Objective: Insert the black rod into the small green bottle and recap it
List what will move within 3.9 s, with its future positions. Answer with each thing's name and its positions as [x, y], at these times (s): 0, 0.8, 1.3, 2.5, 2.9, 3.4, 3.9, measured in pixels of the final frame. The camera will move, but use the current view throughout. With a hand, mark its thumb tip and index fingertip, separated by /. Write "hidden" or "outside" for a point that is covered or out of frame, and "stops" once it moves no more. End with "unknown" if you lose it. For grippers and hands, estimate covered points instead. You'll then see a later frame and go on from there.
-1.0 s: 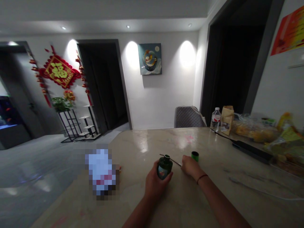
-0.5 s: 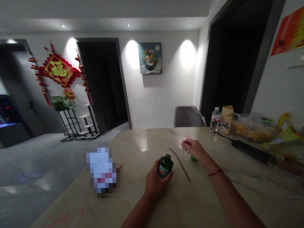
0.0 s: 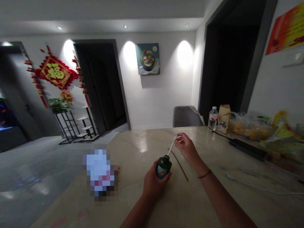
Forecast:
thin black rod: [179, 163] [179, 163] [179, 163] [172, 153] [178, 134] [173, 137] [168, 144]
short white stick: [171, 147] [164, 154] [163, 155] [163, 155] [163, 155] hidden hidden
right hand: [174, 140]/[175, 137] [166, 152]/[165, 153] [175, 149]/[173, 152] [172, 153]/[169, 149] [178, 136]/[178, 136] [168, 146]/[170, 145] [164, 152]/[164, 152]

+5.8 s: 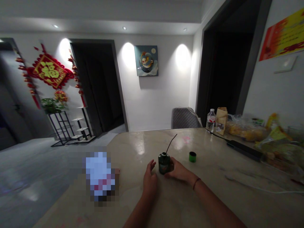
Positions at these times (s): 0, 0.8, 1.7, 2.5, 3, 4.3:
small green bottle: [164, 163] [163, 164] [164, 160] [163, 149] stops
thin black rod: [169, 146] [169, 147] [169, 143] [167, 135] stops
left hand: [154, 176]/[154, 161] [154, 175]/[156, 162] [157, 173]/[157, 162] [159, 173]/[161, 172] [159, 172]/[161, 173] [156, 173]/[160, 174]
right hand: [165, 176]/[164, 159] [162, 176]/[163, 160] [166, 171]/[164, 158] [165, 158]/[167, 147] [171, 165]/[173, 150] [165, 142]/[166, 138]

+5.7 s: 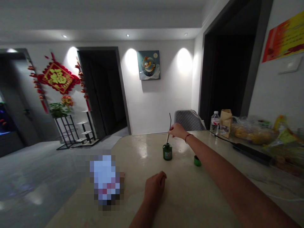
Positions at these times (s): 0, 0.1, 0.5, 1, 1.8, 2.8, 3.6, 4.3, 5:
small green bottle: [167, 152] [167, 152] [167, 152] [167, 152] [167, 152] [167, 152] [164, 174] [164, 174] [170, 162]
thin black rod: [170, 129] [173, 124] [183, 140] [194, 178] [184, 163] [184, 163] [184, 163] hidden hidden
short white stick: [168, 139] [169, 135] [181, 148] [185, 161] hidden [181, 158] [181, 158] hidden hidden
green bottle cap: [197, 161] [197, 161] [197, 161] [197, 161] hidden [167, 142] [164, 162] [164, 161] [169, 150]
left hand: [162, 178]/[166, 179] [162, 178]/[166, 179] [162, 177]/[165, 178] [163, 177]/[166, 178] [163, 178]/[167, 179] [164, 179]/[167, 180] [168, 179]/[165, 167] [169, 181]/[163, 167] [162, 175]/[162, 169]
right hand: [169, 133]/[169, 134] [171, 128]/[172, 130] [183, 144]/[183, 145] [190, 169]/[188, 170] unknown

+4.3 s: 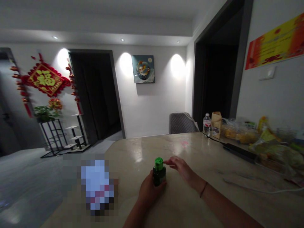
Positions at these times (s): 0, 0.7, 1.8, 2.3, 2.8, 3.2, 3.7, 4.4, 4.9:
small green bottle: [159, 176] [164, 164] [164, 164] [164, 164] [164, 164] [164, 164] [164, 164] [162, 175] [160, 177]
green bottle cap: [159, 163] [163, 152] [163, 152] [163, 152] [163, 152] [163, 152] [164, 152] [164, 159] [163, 164]
left hand: [164, 183]/[158, 170] [157, 178]/[157, 172] [158, 177]/[157, 185] [155, 174]/[154, 182] [143, 161]/[148, 180] [146, 164]/[153, 178] [149, 168]/[154, 174] [161, 174]/[155, 164] [165, 182]/[156, 166]
right hand: [171, 158]/[170, 165] [168, 168]/[168, 158] [178, 163]/[177, 165] [186, 170]/[185, 174] [184, 154]/[187, 171] [179, 158]/[185, 172] [161, 155]/[163, 151] [160, 162]/[164, 159] [157, 161]/[165, 164]

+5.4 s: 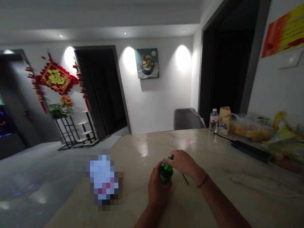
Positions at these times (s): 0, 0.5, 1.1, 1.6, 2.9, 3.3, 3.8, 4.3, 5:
green bottle cap: [168, 163] [169, 163] [172, 164] [172, 165] [171, 163] [171, 162] [182, 146] [191, 157] [194, 159]
right hand: [164, 159]/[171, 161] [166, 162]/[168, 162] [171, 165]/[172, 157] [173, 172]/[168, 156] [169, 171]/[167, 156] [169, 170]/[167, 157] [181, 149]/[182, 145] [189, 160]/[191, 153] [176, 161]/[176, 161]

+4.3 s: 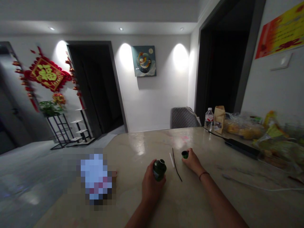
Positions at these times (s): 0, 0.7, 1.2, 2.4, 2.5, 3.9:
small green bottle: [159, 170] [157, 168] [156, 166] [161, 164] stops
thin black rod: [175, 166] [175, 166] [175, 166] hidden hidden [177, 134]
short white stick: [171, 160] [171, 157] [171, 159] [163, 151] [162, 154] [162, 155]
left hand: [162, 176]/[155, 160] [162, 174]/[153, 160] [160, 170]/[151, 161] [161, 175]/[156, 168] stops
right hand: [184, 158]/[185, 151] [171, 159]/[171, 159] [172, 164]/[175, 161] [163, 146]/[162, 144] [167, 145]/[165, 146] [170, 140]/[173, 140]

